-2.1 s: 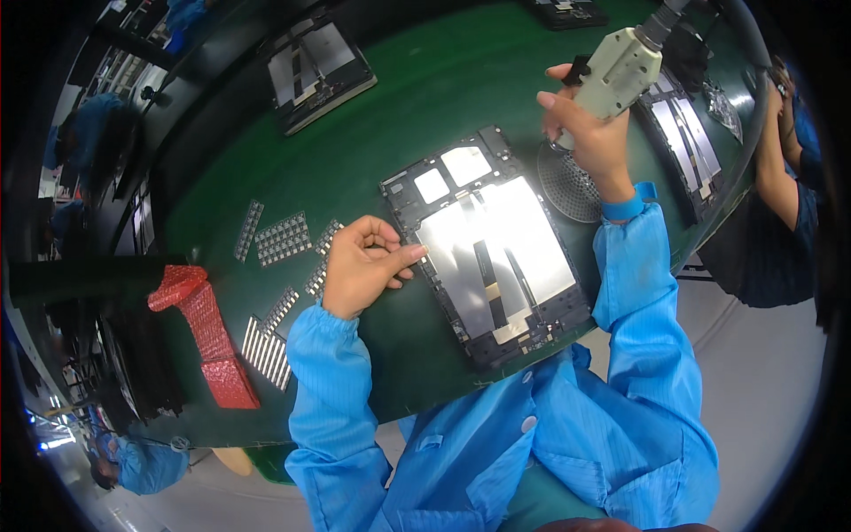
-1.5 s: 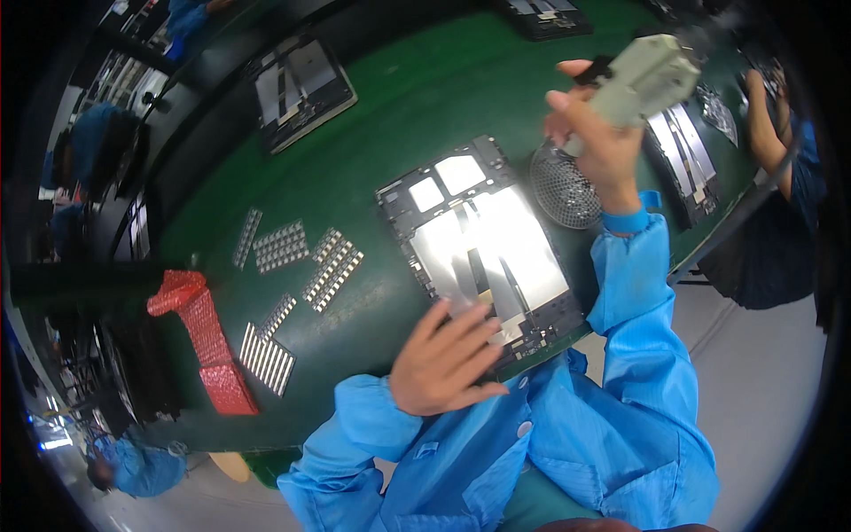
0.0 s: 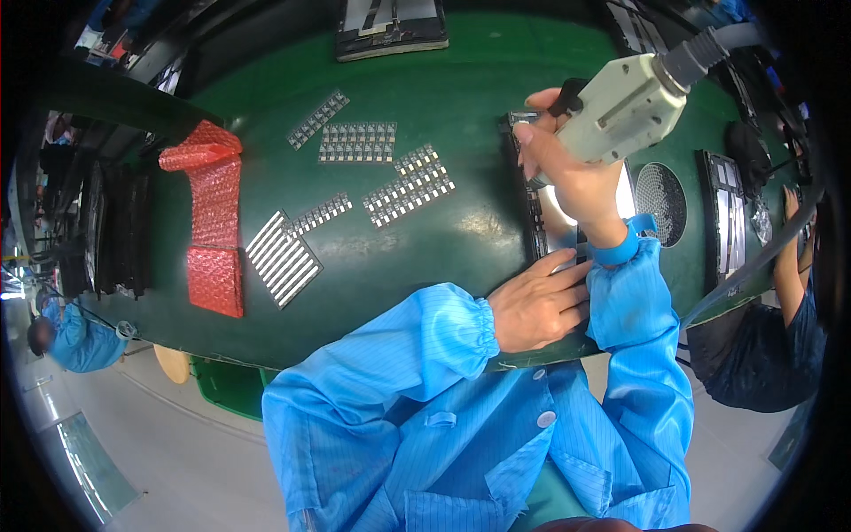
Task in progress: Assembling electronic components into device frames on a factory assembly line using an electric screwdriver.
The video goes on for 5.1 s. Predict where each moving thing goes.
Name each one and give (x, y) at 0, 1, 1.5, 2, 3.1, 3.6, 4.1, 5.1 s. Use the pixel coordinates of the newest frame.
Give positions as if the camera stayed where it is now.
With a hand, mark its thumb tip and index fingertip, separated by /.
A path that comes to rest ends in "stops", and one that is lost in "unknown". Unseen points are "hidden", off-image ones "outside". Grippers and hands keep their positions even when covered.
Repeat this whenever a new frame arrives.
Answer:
pale green electric screwdriver: (622, 109) (656, 187) (751, 194) (732, 171) (735, 193) (746, 200) (699, 135) (622, 88)
black tablet frame with silver panels: (558, 199) (342, 17) stops
black tablet frame with silver panels: (390, 24) (355, 17) (357, 56) (537, 208) (562, 196) stops
left hand: (568, 323)/(587, 305) (325, 59)/(343, 21) (294, 64)/(304, 18) (531, 326)/(554, 295) (416, 192)/(394, 162) (431, 189)/(423, 179) (511, 160)/(507, 156) (514, 159)/(507, 143)
right hand: (522, 133)/(531, 101) (586, 202)/(594, 150) (688, 172)/(697, 153) (681, 152)/(692, 134) (691, 164)/(695, 139) (694, 170)/(700, 142) (597, 128)/(607, 89) (521, 107)/(530, 72)

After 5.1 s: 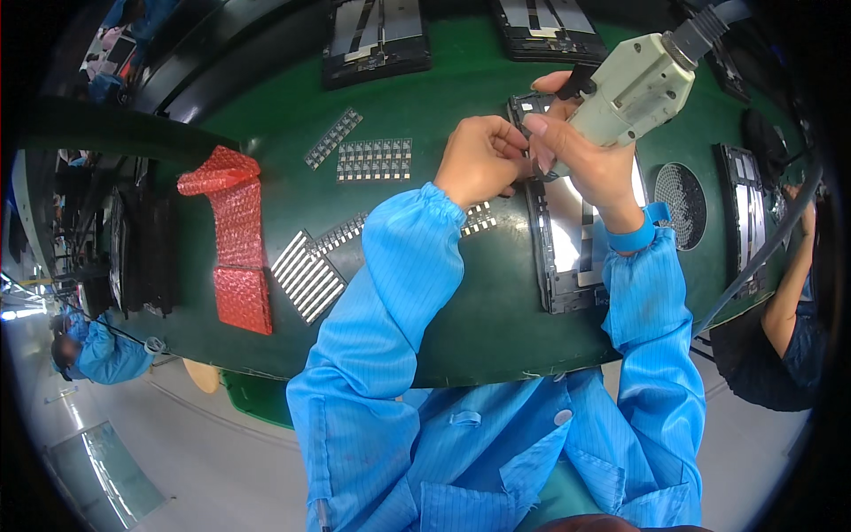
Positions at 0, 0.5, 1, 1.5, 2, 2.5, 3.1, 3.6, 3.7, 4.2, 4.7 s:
pale green electric screwdriver: (633, 93) (619, 107) (760, 158) (759, 206) (752, 165) (742, 156) (687, 77) (626, 62) (614, 61) (596, 78) (767, 172)
black tablet frame with silver panels: (578, 209) (583, 202) (583, 202) (583, 202) (583, 202) (583, 202) (583, 202) (578, 204) (578, 204) (589, 203) (610, 170)
tiny metal bracket: hidden hidden hidden hidden (331, 181) (479, 238) (552, 255) hidden hidden hidden hidden
left hand: (529, 167)/(521, 150) (482, 145)/(482, 136) (410, 186)/(398, 165) (356, 172)/(347, 139) (328, 175)/(319, 167) (476, 237)/(469, 226) (544, 259)/(541, 247) (554, 262)/(549, 246) (554, 262)/(549, 246) (581, 308)/(586, 297) (567, 286)/(573, 280)
right hand: (532, 119)/(538, 81) (516, 131)/(525, 102) (679, 145)/(681, 109) (716, 197)/(718, 154) (703, 148)/(711, 129) (692, 141)/(702, 128) (578, 96)/(584, 60) unknown

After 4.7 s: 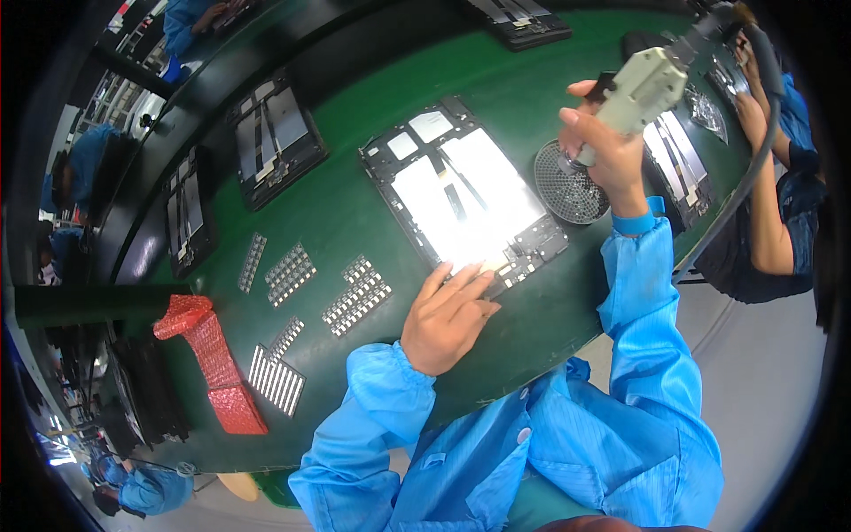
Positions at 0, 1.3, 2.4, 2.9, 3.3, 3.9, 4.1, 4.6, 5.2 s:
pale green electric screwdriver: (641, 93) (568, 164) (505, 183) (518, 188) (524, 193) (598, 202) (599, 198) (579, 181) (529, 171)
black tablet frame with silver panels: (463, 199) (427, 229) (423, 228) (429, 226) (423, 216) (454, 186) stops
black tablet frame with silver panels: (275, 137) (275, 137) (275, 137) (275, 137) (275, 137) (208, 171) (201, 151) (377, 3) (391, 39)
black tablet frame with silver panels: (519, 19) (519, 19) (519, 19) (519, 19) (519, 19) (519, 19) (519, 19) (519, 19) (439, 60)
tiny metal bracket: hidden hidden (446, 255) (459, 269) hidden hidden hidden hidden hidden
left hand: (486, 312)/(485, 306) (443, 258)/(436, 256) (438, 268)/(438, 253) (452, 282)/(452, 266) (445, 291)/(438, 259) (208, 244)/(203, 204) (199, 204)/(188, 179) (359, 55)/(365, 30) (377, 52)/(374, 62)
right hand: (570, 111)/(576, 89) (452, 237)/(444, 175) (415, 253)/(402, 207) (420, 259)/(411, 208) (424, 256)/(420, 200) (494, 247)/(500, 192) (499, 245)/(497, 196) (497, 231)/(493, 180) (505, 220)/(514, 192)

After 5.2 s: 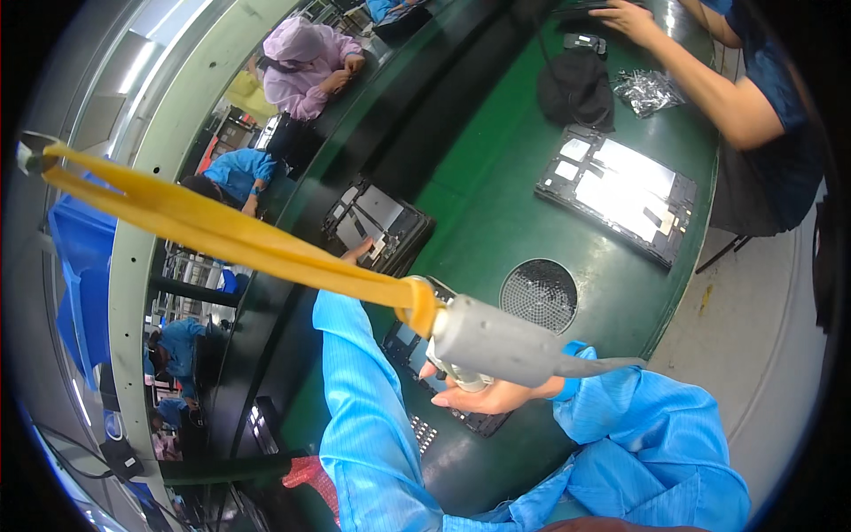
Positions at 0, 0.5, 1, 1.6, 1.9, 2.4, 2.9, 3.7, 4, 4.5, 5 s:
pale green electric screwdriver: (455, 356) (452, 375) (578, 436) (485, 369) (423, 370) (414, 364) (415, 360) (530, 238) (517, 232) (516, 237) (447, 364)
black tablet frame with silver panels: (423, 362) (423, 362) (423, 362) (423, 362) (423, 362) (428, 393) (423, 396) (430, 386) (438, 377) (436, 379) (404, 408)
black tablet frame with silver panels: (372, 226) (427, 200) (600, 164) (616, 171) stops
black tablet frame with silver panels: (403, 247) (466, 233) (584, 193) hidden hidden hidden hidden hidden hidden hidden hidden
left hand: (370, 240)/(374, 245) (414, 230)/(423, 225) (626, 184)/(621, 181) (464, 522)/(469, 507) outside (480, 425)/(465, 405) (484, 425)/(468, 404) (499, 431)/(465, 408) (499, 436)/(482, 417) (497, 438)/(488, 425) (499, 425)/(484, 412)
right hand: (442, 401)/(449, 376) (443, 440)/(418, 410) (507, 505)/(512, 494) (445, 412)/(424, 370) (407, 414)/(392, 389) (404, 405)/(390, 381) (407, 401)/(395, 379) (489, 280)/(487, 254) (483, 281)/(480, 253) (482, 286)/(477, 257) (425, 404)/(409, 375)

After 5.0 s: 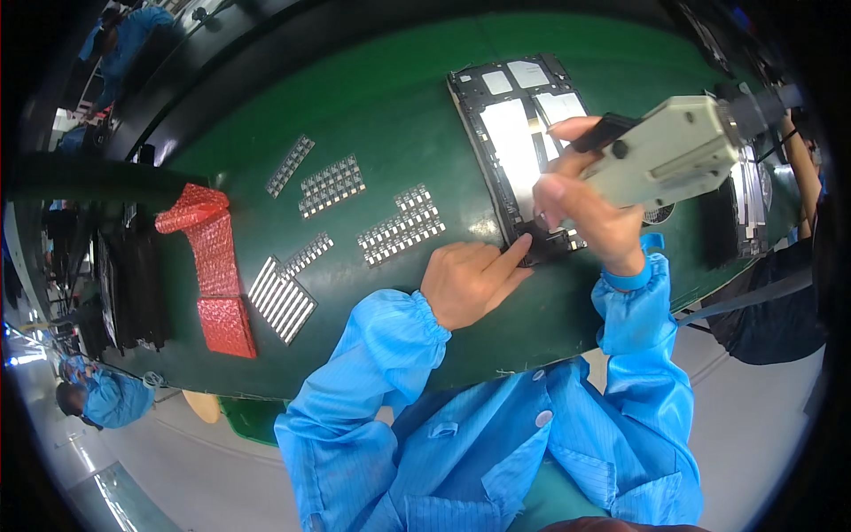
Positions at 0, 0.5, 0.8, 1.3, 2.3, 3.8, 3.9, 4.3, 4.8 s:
pale green electric screwdriver: (662, 153) (620, 148) (620, 152) (670, 166) (570, 159) (597, 213) (596, 215) (711, 162) (715, 129)
black tablet frame with silver panels: (528, 157) (537, 155) (544, 152) (546, 150) (376, 40) (296, 64) stops
black tablet frame with silver panels: hidden hidden hidden (692, 30) (692, 30) (652, 17) (644, 14) (569, 128) (562, 200)
left hand: (523, 272)/(525, 243) (525, 275)/(527, 244) (528, 272)/(528, 241) (537, 279)/(548, 257) (498, 101)/(482, 58) outside outside (473, 231)/(504, 186) (514, 321)/(532, 286)
right hand: (550, 175)/(558, 123) (512, 185)/(515, 136) (513, 181)/(520, 141) (573, 165)/(583, 109) (524, 199)/(533, 150) (596, 246)/(592, 177) (597, 248)/(592, 181) (679, 204)/(668, 138) (665, 119)/(673, 100)

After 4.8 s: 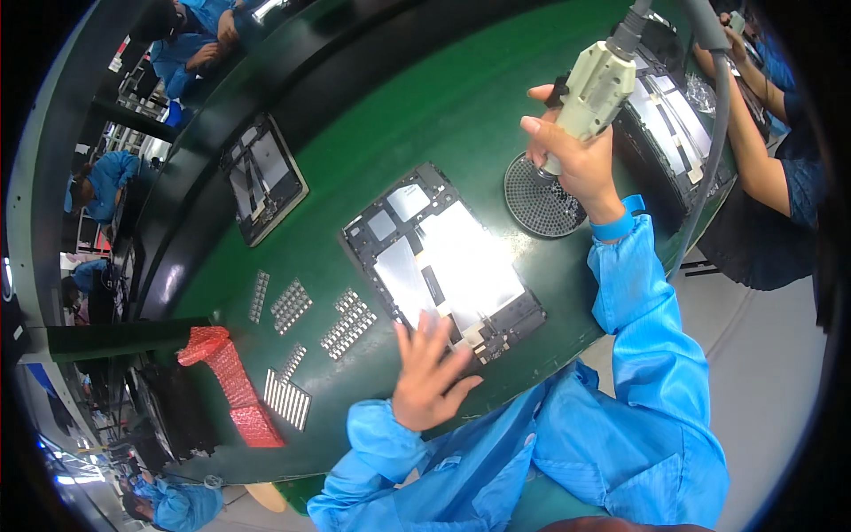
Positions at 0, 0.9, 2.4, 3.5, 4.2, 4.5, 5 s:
pale green electric screwdriver: (593, 93) (578, 96) (528, 185) (372, 177) (376, 198) (398, 159) (603, 91)
black tablet frame with silver panels: (441, 266) (425, 266) (399, 292) (428, 280) (445, 264) stops
tiny metal bracket: hidden hidden (358, 275) (402, 249) hidden hidden hidden
left hand: (466, 370)/(462, 339) (413, 328)/(396, 312) (357, 282)/(355, 274) (394, 251)/(393, 249) (353, 258)/(352, 251) (368, 301)/(350, 276) (358, 291)/(351, 281)
right hand: (530, 122)/(535, 93) (519, 126)/(525, 102) (447, 219)/(427, 154) (332, 239)/(325, 205) (334, 256)/(329, 226) (345, 235)/(340, 176) (529, 126)/(535, 98)

